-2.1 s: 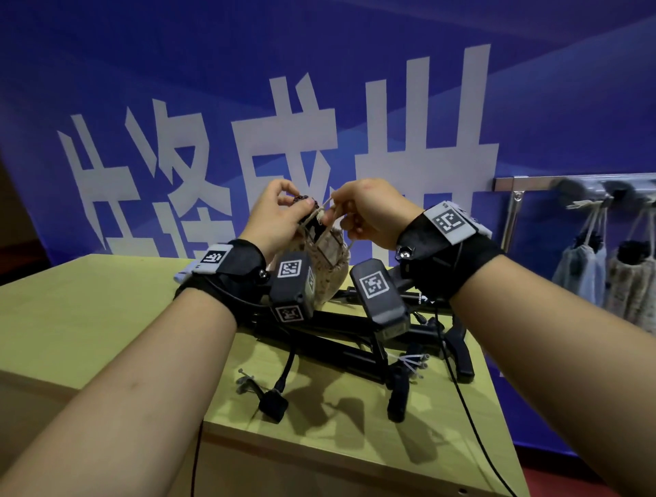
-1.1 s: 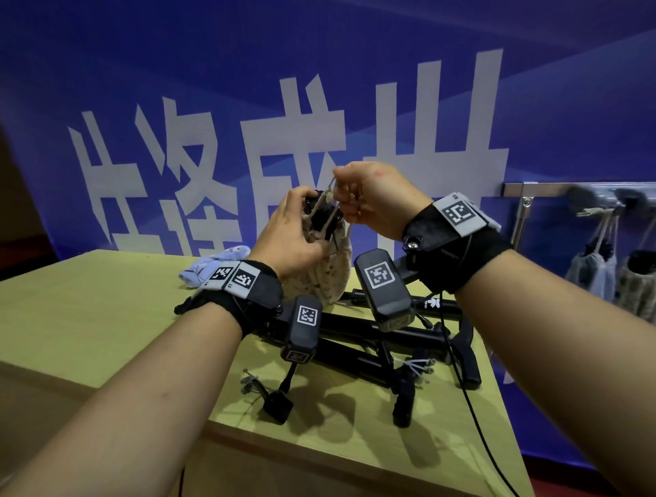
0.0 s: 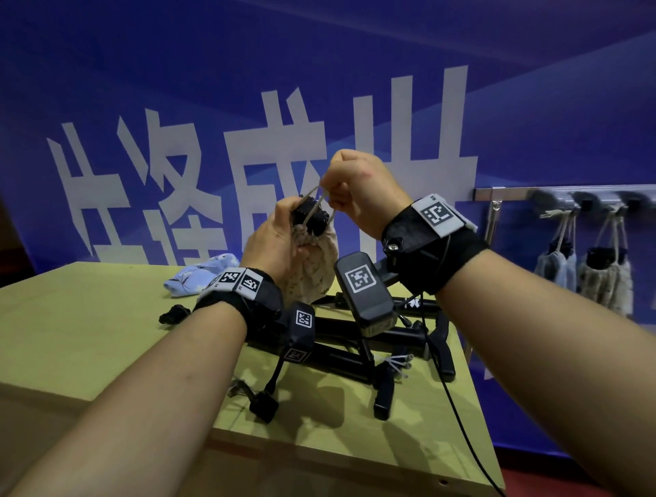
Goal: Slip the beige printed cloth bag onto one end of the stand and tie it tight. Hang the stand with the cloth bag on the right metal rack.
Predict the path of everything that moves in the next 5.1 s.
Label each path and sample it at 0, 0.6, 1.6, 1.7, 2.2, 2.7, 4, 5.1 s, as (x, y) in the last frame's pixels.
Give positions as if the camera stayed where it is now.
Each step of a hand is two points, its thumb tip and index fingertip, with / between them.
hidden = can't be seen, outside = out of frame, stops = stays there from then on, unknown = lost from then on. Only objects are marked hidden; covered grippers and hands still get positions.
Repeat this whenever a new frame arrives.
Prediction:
beige printed drawstring bag: (313, 261) (413, 196) outside outside outside outside outside hidden
left hand: (307, 241)/(296, 199) (395, 167)/(381, 111) outside outside outside outside (512, 205)/(518, 213) (254, 286)/(254, 291)
right hand: (326, 186)/(347, 181) (457, 82)/(482, 76) outside outside outside outside (585, 210)/(587, 211) (330, 294)/(334, 301)

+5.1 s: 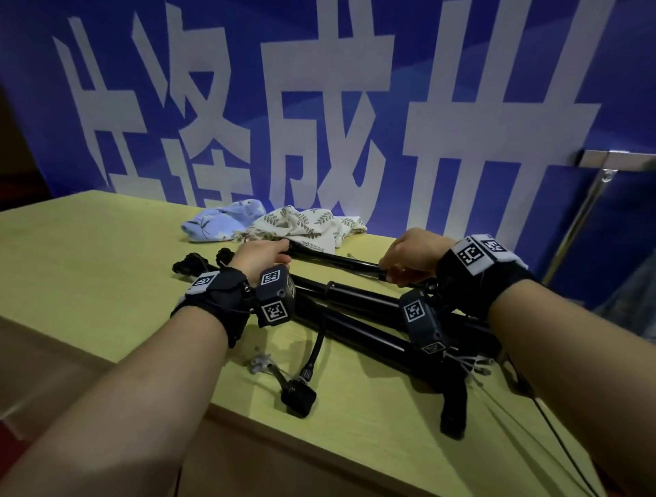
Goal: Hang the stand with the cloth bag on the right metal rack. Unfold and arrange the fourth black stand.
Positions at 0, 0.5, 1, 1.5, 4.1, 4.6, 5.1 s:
black pump-like stand with hose: (343, 328) (343, 328) (314, 308) (303, 305) (284, 214) (274, 220) (285, 226)
black pump-like stand with hose: (364, 301) (363, 283) (370, 275) stops
left hand: (288, 242)/(286, 248) (259, 243)/(264, 264) (207, 255)/(205, 269) (163, 248)/(182, 273) unknown
right hand: (383, 264)/(386, 273) (370, 287)/(377, 293) (320, 268)/(324, 270) (323, 329)/(324, 314) (315, 283)/(315, 299) (346, 236)/(346, 243) (360, 228)/(361, 233)

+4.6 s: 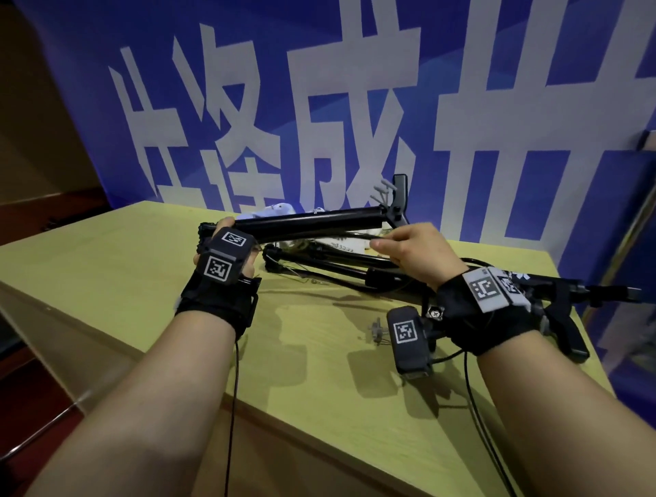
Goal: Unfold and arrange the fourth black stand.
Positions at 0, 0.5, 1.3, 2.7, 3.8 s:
black pump-like stand with hose: (302, 223) (315, 228) (283, 237) (255, 228) (258, 261)
left hand: (248, 218)/(237, 219) (281, 211)/(291, 222) (337, 226)/(341, 226) (332, 235)/(318, 239) (330, 224)/(336, 253)
right hand: (371, 238)/(372, 245) (388, 229)/(388, 235) (375, 234)/(377, 250) (357, 275)/(361, 279) (367, 226)/(355, 230)

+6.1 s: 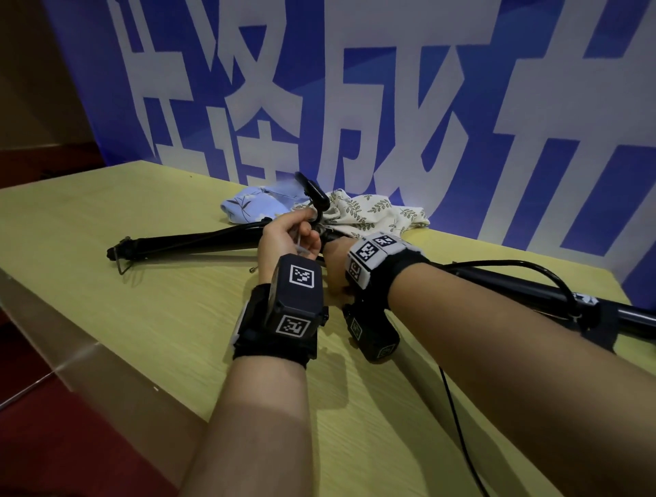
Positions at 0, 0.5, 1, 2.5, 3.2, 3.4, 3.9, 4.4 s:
black pump-like stand with hose: (210, 242) (235, 250) (247, 255) stops
left hand: (309, 214)/(313, 215) (384, 254)/(392, 255) (391, 267)/(402, 279) (379, 223)/(391, 227) (373, 223)/(378, 219) (377, 225)/(381, 222) (379, 234)/(384, 224) (377, 226)/(387, 229)
right hand: (332, 278)/(333, 272) (410, 250)/(406, 255) (406, 258)/(405, 263) (423, 218)/(417, 220) (396, 238)/(389, 226) (397, 239)/(392, 243) (391, 247)/(389, 250) (391, 246)/(391, 252)

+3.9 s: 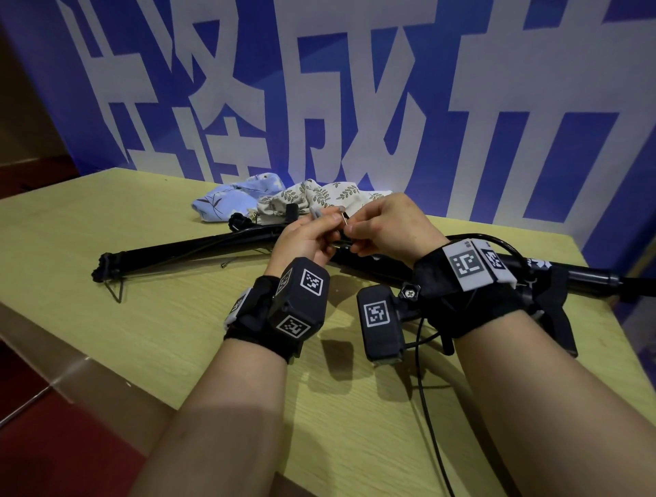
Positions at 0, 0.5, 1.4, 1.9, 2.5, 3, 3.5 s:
right hand: (346, 230)/(344, 233) (346, 229)/(345, 234) (342, 228)/(344, 235) (342, 229)/(342, 234) (353, 227)/(357, 211) (356, 228)/(358, 213) (351, 246)/(335, 218)

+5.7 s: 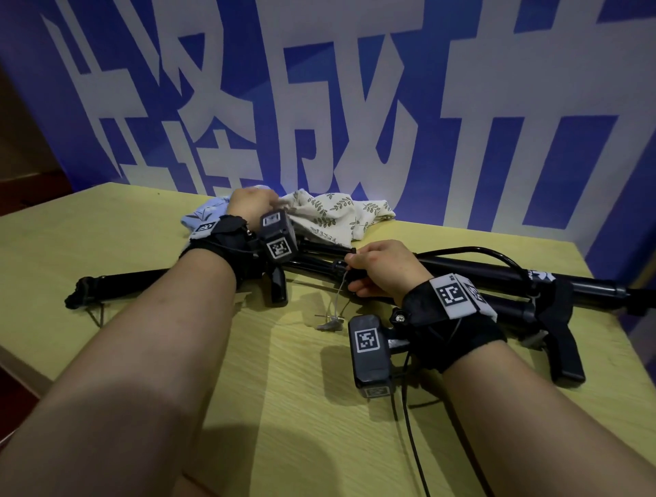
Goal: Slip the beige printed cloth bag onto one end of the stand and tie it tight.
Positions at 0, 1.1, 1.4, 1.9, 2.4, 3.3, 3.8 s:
black pump-like stand with hose: (159, 280) (161, 327) (161, 327) (161, 327) (161, 327) (147, 261) (222, 131)
cream leaf-print drawstring bag: (313, 215) (311, 231) (314, 252) (285, 256) (84, 200) (107, 250) (162, 284)
left hand: (280, 197)/(279, 205) (300, 167)/(300, 138) (289, 191)/(281, 143) (191, 174)/(201, 200) outside (26, 223)/(50, 203) (110, 209)/(105, 212)
right hand: (345, 254)/(347, 261) (332, 146)/(334, 191) (364, 203)/(355, 203) (378, 171)/(352, 157) (237, 218)/(230, 212) (209, 277)/(225, 265) (291, 202)/(299, 217)

